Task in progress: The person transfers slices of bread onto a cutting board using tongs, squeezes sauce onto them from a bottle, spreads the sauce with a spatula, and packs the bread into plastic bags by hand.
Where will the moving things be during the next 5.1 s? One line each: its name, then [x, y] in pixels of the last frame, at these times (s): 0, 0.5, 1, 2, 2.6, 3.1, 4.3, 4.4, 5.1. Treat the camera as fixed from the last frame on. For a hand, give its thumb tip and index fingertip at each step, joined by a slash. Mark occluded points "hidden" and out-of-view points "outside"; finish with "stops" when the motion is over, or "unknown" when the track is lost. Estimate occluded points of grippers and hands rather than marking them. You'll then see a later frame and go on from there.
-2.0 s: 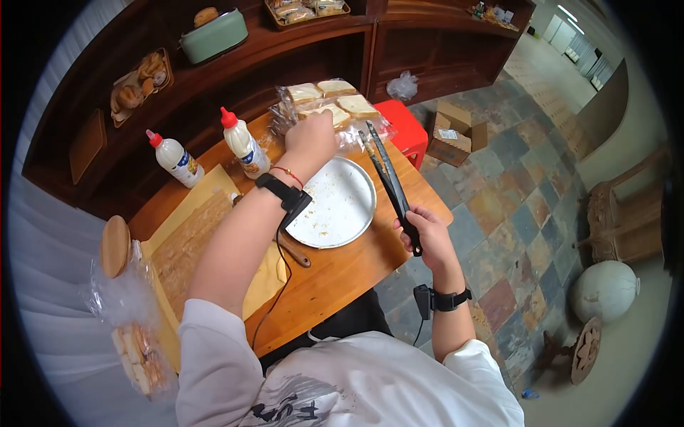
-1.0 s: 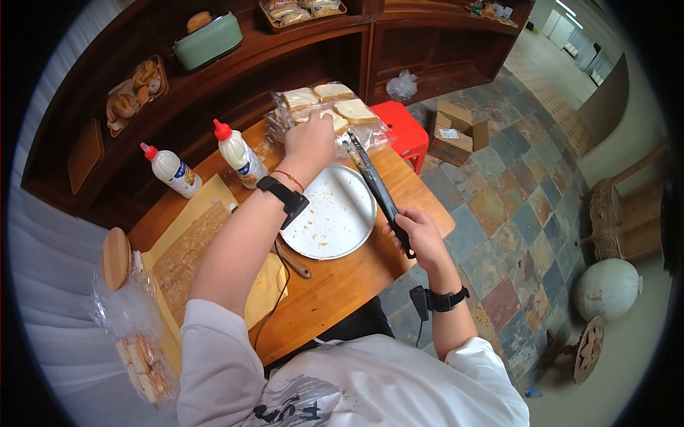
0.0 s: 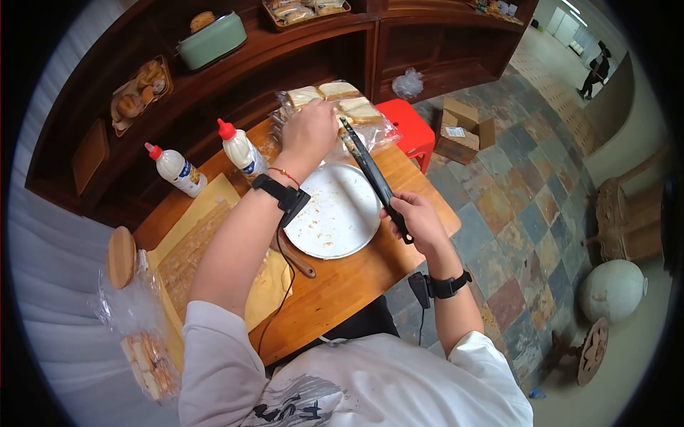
black tongs: [376, 180] [368, 164] [368, 160] [361, 271] [208, 322] [162, 326] [175, 323] [174, 323] [162, 329]
square white bread slice: [341, 122] [341, 116] [341, 109] [333, 203] [195, 286] [175, 306] [183, 301] stops
clear plastic bread bag: [338, 124] [339, 122] [339, 121] [323, 124] stops
left hand: [331, 115]/[328, 116] [334, 117]/[330, 118] [331, 119]/[326, 120] [274, 229]/[270, 228] [188, 329]/[190, 328] [183, 335]/[186, 334] [187, 336]/[191, 336] stops
right hand: [393, 202]/[383, 205] [373, 160]/[365, 173] [373, 160]/[367, 169] [401, 267]/[390, 270] [260, 297]/[266, 308] [211, 294]/[223, 299] [226, 295]/[221, 282] [225, 295]/[221, 282] [220, 287]/[213, 277]

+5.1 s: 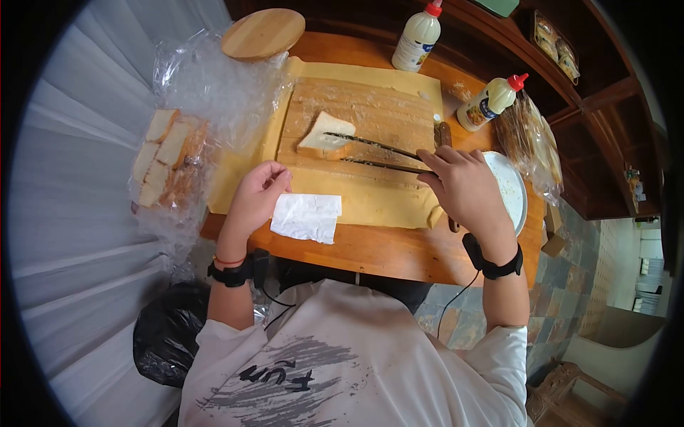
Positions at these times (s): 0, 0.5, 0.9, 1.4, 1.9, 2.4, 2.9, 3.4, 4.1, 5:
black tongs: [398, 159] [432, 174] [504, 185] [504, 195] stops
red-capped sauce squeeze bottle: [487, 104] [487, 104] [487, 104] [487, 104] [487, 97] [428, 118] [342, 94] [351, 92] [367, 93] [458, 109]
left hand: [287, 174]/[289, 178] [291, 169]/[295, 175] [296, 169]/[297, 178] [303, 173]/[303, 175] [291, 167]/[292, 172] [342, 142]/[334, 111] [345, 126]/[335, 88] [335, 131]/[331, 105] [350, 131]/[345, 105] [344, 131]/[345, 132]
right hand: [427, 175]/[428, 159] [461, 196]/[464, 177] [508, 212]/[511, 211] [508, 182]/[517, 182] [488, 93]/[498, 99] [444, 73]/[429, 79] [366, 120]/[350, 108] [347, 132]/[354, 105] [365, 130]/[371, 107] [473, 108]/[465, 112]

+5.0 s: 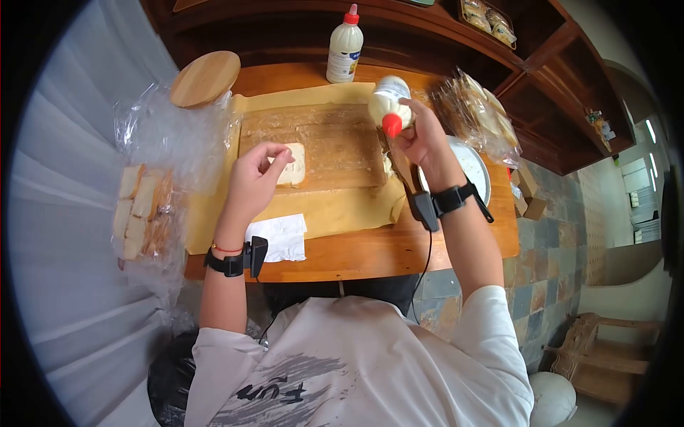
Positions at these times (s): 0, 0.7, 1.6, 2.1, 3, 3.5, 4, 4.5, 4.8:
red-capped sauce squeeze bottle: [390, 105] [429, 87] [428, 95] stops
wooden spatula: hidden hidden [398, 164] [397, 146] [312, 184] [323, 182] [323, 175] [323, 166] [328, 160]
left hand: [286, 152]/[288, 153] [268, 161]/[270, 164] [261, 218]/[261, 231] [270, 226]/[267, 230] stops
right hand: [405, 99]/[397, 105] [429, 92]/[417, 87] [408, 201]/[415, 188] [409, 172]/[411, 166] [367, 201]/[335, 180] [376, 200]/[346, 181] [373, 196]/[343, 177] [372, 187]/[342, 166] [374, 181]/[346, 161]

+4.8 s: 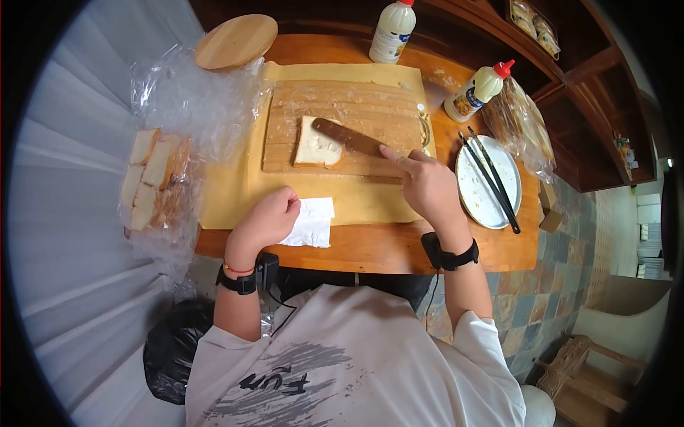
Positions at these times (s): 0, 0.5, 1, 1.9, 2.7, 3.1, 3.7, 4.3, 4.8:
black tongs: [493, 178] [493, 178] [493, 178] [493, 178] [493, 178] [493, 178] [493, 178] [506, 180] [535, 227]
wooden spatula: [369, 145] [374, 139] [390, 161] [366, 170] [412, 142] [431, 154] [460, 206] stops
left hand: [297, 203]/[291, 206] [295, 203]/[292, 210] [298, 210]/[290, 210] [296, 197]/[287, 208] [294, 199]/[289, 205] [295, 202]/[289, 204] [293, 204]/[286, 204] [297, 200]/[283, 207] [341, 199]/[327, 201]
right hand: [414, 174]/[387, 149] [415, 173]/[389, 146] [434, 188]/[409, 165] [411, 198]/[384, 175] [443, 179]/[428, 154] [449, 189]/[442, 166] [467, 185]/[471, 166] [512, 205]/[516, 203] [534, 251]/[540, 249]

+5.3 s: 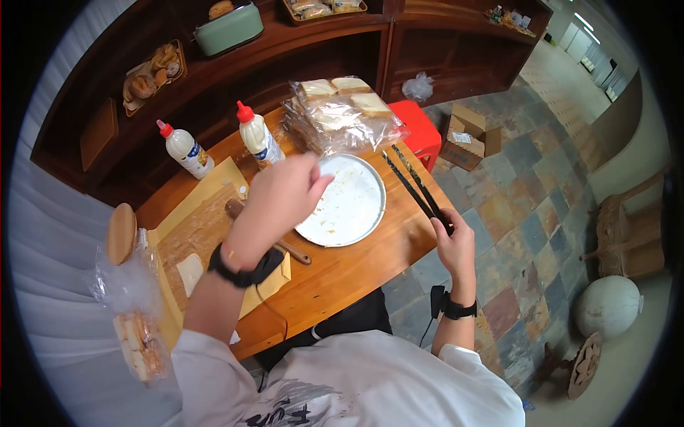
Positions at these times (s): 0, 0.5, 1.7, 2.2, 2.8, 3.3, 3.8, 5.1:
black tongs: [420, 192] [433, 198] [404, 164] [394, 153] [401, 145] [408, 185] [381, 229] [247, 271]
soft curved white bread slice: [371, 104] [371, 104] [371, 104] [371, 104] [372, 101] [369, 126] [337, 177] [202, 240]
left hand: [327, 182]/[309, 181] [348, 125]/[348, 125] [347, 101]/[346, 102] [344, 101]/[343, 102] [341, 104]/[342, 105] [333, 109]/[331, 108] [269, 189]/[265, 186] [216, 324]/[216, 331]
right hand: [433, 221]/[441, 213] [448, 225]/[456, 214] [408, 167]/[401, 178] [398, 147]/[388, 155] [405, 142]/[396, 150] [418, 189]/[409, 197] [397, 244]/[389, 253] [242, 270]/[251, 281]

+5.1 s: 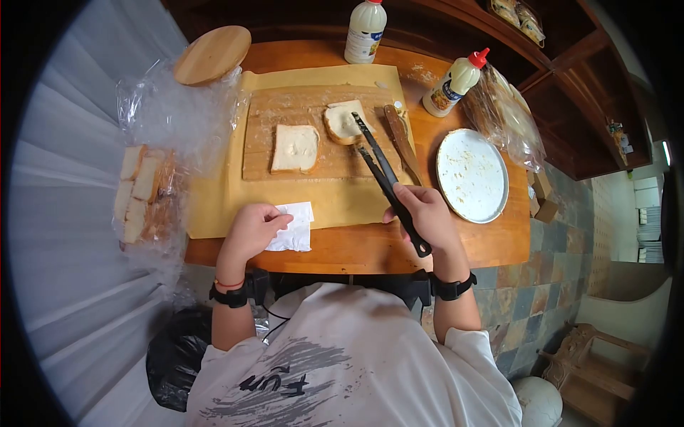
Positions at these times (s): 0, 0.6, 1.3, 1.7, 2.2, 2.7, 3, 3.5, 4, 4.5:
black tongs: [391, 187] [404, 195] [408, 197] [406, 198] [416, 186] [411, 184] [416, 178] [420, 172] [423, 195] [394, 162]
soft curved white bread slice: [346, 122] [351, 132] [355, 135] [353, 137] [350, 131] [343, 135] [350, 128] [354, 114] stops
left hand: [289, 219]/[280, 227] [286, 217]/[282, 221] [286, 215]/[277, 220] [287, 211]/[278, 221] [289, 209]/[279, 222] stops
right hand: [396, 184]/[386, 199] [407, 197]/[402, 214] [417, 206]/[417, 226] [418, 201]/[406, 222] [438, 195]/[417, 211] [440, 194]/[415, 213] [444, 185]/[418, 203] [436, 179]/[415, 195] [434, 219]/[439, 234] [402, 182]/[397, 190]

